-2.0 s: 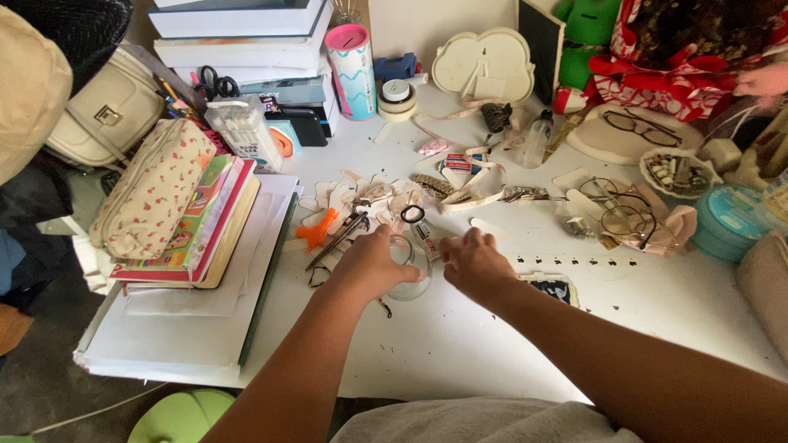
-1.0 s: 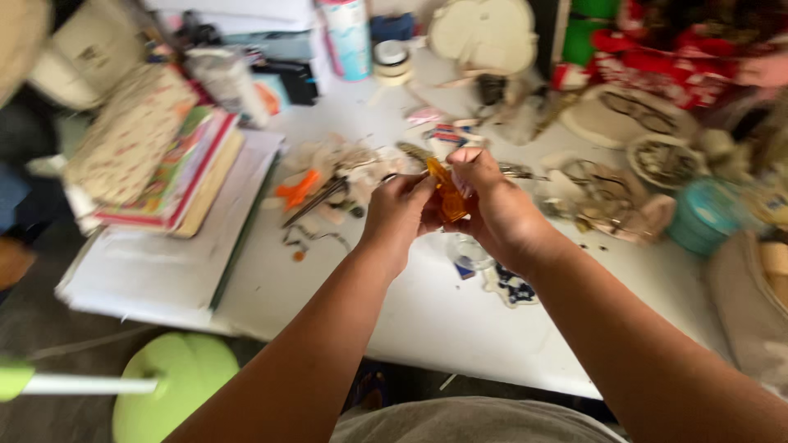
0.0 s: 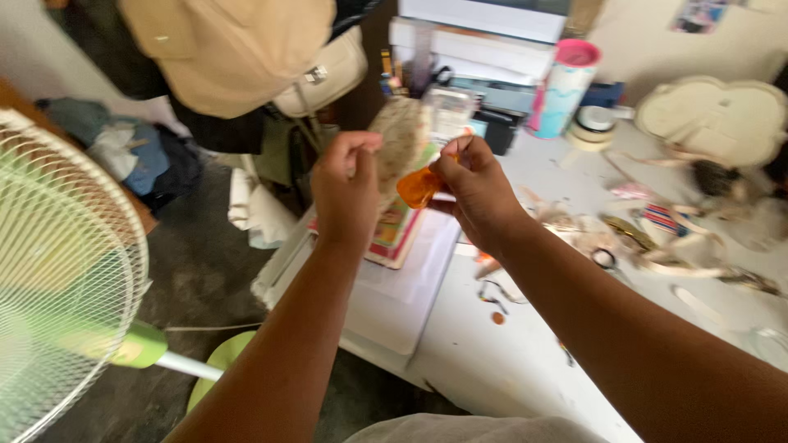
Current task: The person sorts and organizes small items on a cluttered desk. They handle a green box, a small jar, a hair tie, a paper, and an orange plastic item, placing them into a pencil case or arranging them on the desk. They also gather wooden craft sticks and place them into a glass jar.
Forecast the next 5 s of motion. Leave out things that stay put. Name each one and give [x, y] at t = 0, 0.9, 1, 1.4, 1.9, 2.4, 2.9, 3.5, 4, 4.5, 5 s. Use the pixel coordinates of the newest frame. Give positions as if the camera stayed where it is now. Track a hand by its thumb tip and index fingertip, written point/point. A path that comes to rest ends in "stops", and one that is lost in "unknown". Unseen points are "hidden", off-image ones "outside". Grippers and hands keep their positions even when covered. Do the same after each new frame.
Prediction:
translucent orange correction tape: [420, 186] hidden hidden hidden hidden hidden [368, 183] [396, 160] [333, 156] [330, 172] hidden
small lilac eraser: hidden [350, 169] [356, 161] [381, 143] [392, 151] [408, 161] hidden hidden hidden hidden hidden
floral fabric pencil case: [398, 141] [362, 138] [357, 136] [356, 136] [354, 141] [350, 147] [341, 175] [355, 187] [335, 190] stops
left hand: [366, 147]/[370, 142] [331, 175]/[335, 177] [334, 179]/[338, 177] [366, 201]/[343, 184] [354, 195]/[350, 189] [349, 203]/[343, 200] [302, 190]/[290, 196] [326, 137]/[322, 149] [320, 134]/[321, 145] [325, 149]/[324, 154] [321, 137]/[331, 139]
right hand: [435, 160]/[446, 155] [343, 207]/[332, 192] [342, 200]/[336, 189] [358, 184]/[360, 183] [365, 188]/[362, 188] [368, 182]/[368, 184] [363, 130]/[371, 139] [412, 106]/[420, 103] [355, 125]/[380, 113] [350, 132]/[380, 131] [347, 142]/[351, 131]

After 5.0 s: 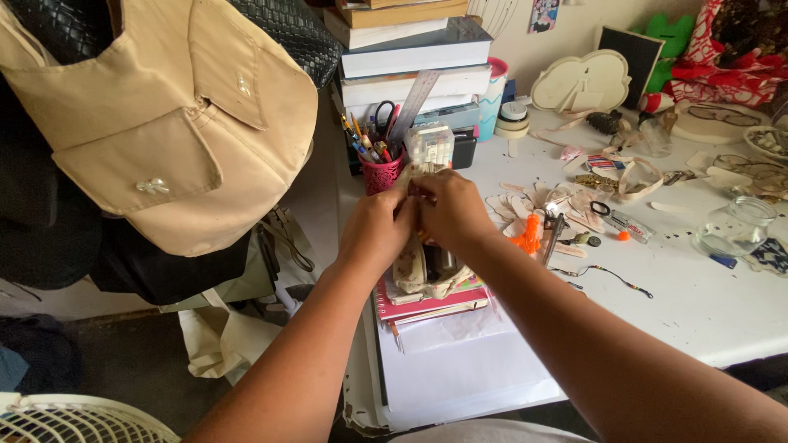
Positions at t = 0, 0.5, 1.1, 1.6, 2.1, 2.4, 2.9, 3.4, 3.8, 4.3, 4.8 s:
translucent orange correction tape: hidden hidden [417, 227] [411, 223] [418, 221] [399, 219] [396, 202] [389, 93] [367, 81] [358, 123] [358, 123]
floral fabric pencil case: [425, 246] [425, 242] [422, 243] [418, 232] [424, 229] [415, 237] [417, 244] [415, 230] [420, 228] [420, 234] [418, 235]
left hand: [415, 197]/[413, 197] [430, 206]/[419, 211] [408, 200]/[399, 213] [398, 198]/[388, 207] [436, 248]/[418, 217] [411, 244]/[405, 208] [412, 207]/[392, 198] [403, 217]/[385, 206] [394, 202]/[386, 207] [396, 198]/[391, 205] [395, 169]/[390, 194]
right hand: [421, 195]/[415, 184] [440, 211]/[450, 214] [407, 191]/[426, 197] [411, 153]/[430, 160] [368, 114]/[381, 101] [407, 159]/[412, 160] [412, 226]/[401, 195] [375, 111]/[391, 90] [366, 97]/[372, 77] [418, 167]/[420, 154] [430, 166]/[434, 162]

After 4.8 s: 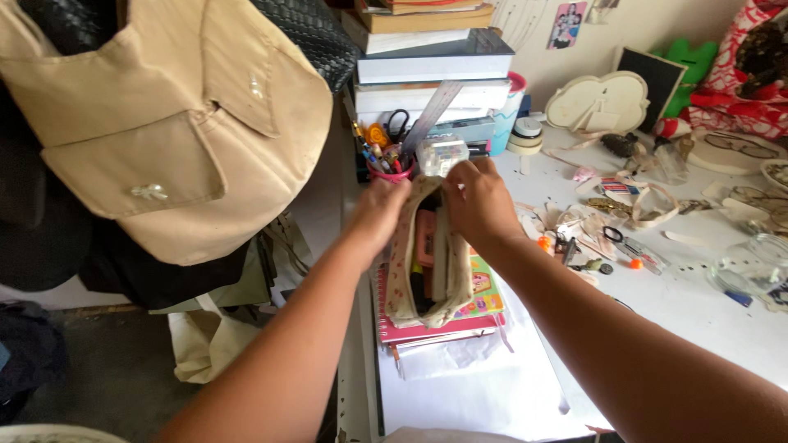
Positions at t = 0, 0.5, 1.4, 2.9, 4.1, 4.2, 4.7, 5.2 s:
floral fabric pencil case: [428, 255] [428, 262] [414, 235] stops
bright orange plastic piece: [544, 244] [544, 244] [544, 244] [684, 207] [540, 204] [527, 187] [460, 132] [436, 144]
left hand: [409, 185]/[401, 210] [429, 166]/[432, 177] [482, 192]/[478, 180] [675, 218]/[665, 217] [542, 206]/[535, 217] [526, 209]/[521, 220] [508, 191]/[509, 202] [501, 187]/[502, 196]
right hand: [447, 184]/[450, 180] [442, 176]/[447, 175] [494, 284]/[493, 270] [703, 186]/[690, 184] [578, 210]/[568, 215] [562, 194]/[555, 195] [489, 121]/[483, 119] [454, 132]/[448, 129]

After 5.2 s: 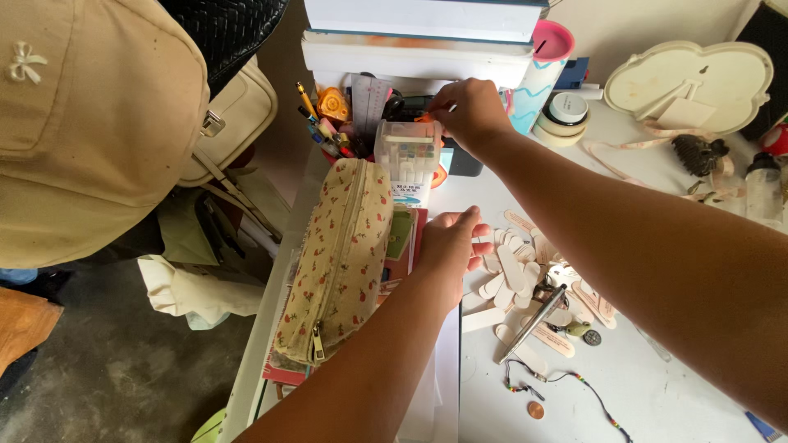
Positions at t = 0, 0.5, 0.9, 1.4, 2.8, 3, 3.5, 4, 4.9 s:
slim silver metal pen: [533, 324] [533, 324] [533, 324] [533, 324] [585, 322] [629, 290] [507, 200] [384, 113] hidden
clear plastic marker box: [406, 161] [406, 161] [404, 156] [408, 151] [411, 180] stops
left hand: [474, 211]/[478, 218] [467, 214]/[462, 213] [466, 189]/[418, 187] [461, 185]/[436, 184] outside/[554, 404] [566, 369]/[546, 370] [497, 212]/[491, 210] [333, 138]/[338, 141] [353, 156]/[351, 153]
right hand: [437, 115]/[429, 109] [458, 130]/[449, 126] [449, 142]/[453, 122] [446, 143]/[441, 133] [593, 368]/[601, 370] [617, 347]/[610, 352] [509, 202]/[508, 206] [383, 115]/[387, 105] [436, 134]/[439, 128]

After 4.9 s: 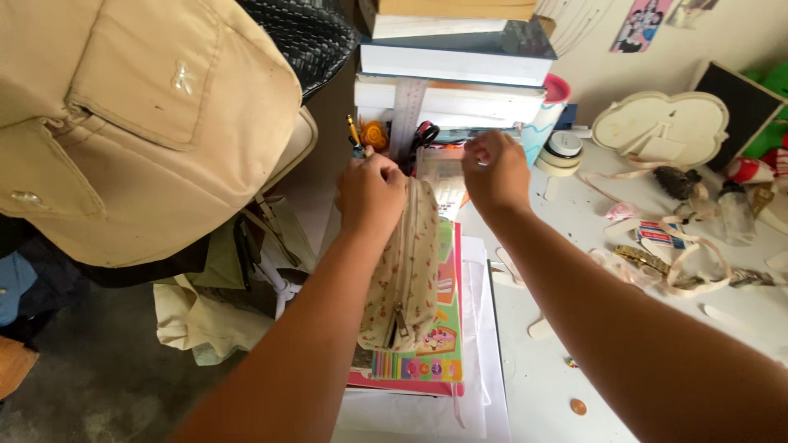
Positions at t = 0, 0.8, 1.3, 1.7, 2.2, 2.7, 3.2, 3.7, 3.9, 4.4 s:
dark beaded string bracelet: [594, 377] [594, 377] [594, 377] [594, 377] [594, 377] [594, 377] [594, 377] [594, 377] [594, 377] [611, 386]
copper coin: [577, 407] hidden hidden hidden [652, 385] hidden hidden hidden hidden hidden
left hand: [397, 171]/[394, 170] [508, 342]/[512, 333] [541, 372]/[542, 335] [537, 372]/[547, 337] [535, 379]/[543, 335] [541, 383]/[544, 338] [544, 380]/[549, 340] [563, 374]/[566, 340] [577, 356]/[581, 338] [619, 397]/[635, 356]
right hand: [468, 153]/[470, 149] [591, 382]/[572, 351] [647, 387]/[643, 375] [685, 378]/[669, 365] [659, 391]/[653, 383] [638, 379]/[649, 383] [642, 379]/[648, 382] [648, 345]/[644, 340] [633, 340]/[627, 331] [633, 347]/[642, 340]

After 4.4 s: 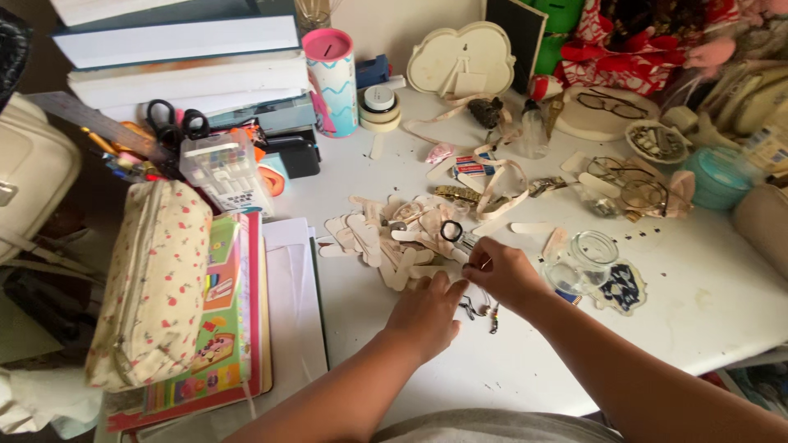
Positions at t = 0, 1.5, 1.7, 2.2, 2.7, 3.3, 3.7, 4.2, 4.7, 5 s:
small beige patterned piece: hidden hidden hidden hidden hidden hidden hidden [418, 192] [354, 213] [319, 201]
left hand: [456, 323]/[463, 281] [616, 192]/[606, 194] [592, 236]/[592, 239] [579, 275]/[578, 258] [579, 232]/[568, 234] [527, 223]/[524, 225] [411, 220]/[401, 201] [423, 198]/[414, 180] [341, 242]/[327, 245] [343, 253]/[343, 252]
right hand: [464, 273]/[473, 263] [659, 217]/[647, 213] [645, 214]/[635, 209] [625, 240]/[607, 243] [619, 233]/[611, 233] [594, 228]/[585, 224] [473, 226]/[471, 219] [426, 197]/[432, 184] [354, 207]/[360, 203] [316, 198]/[328, 195]

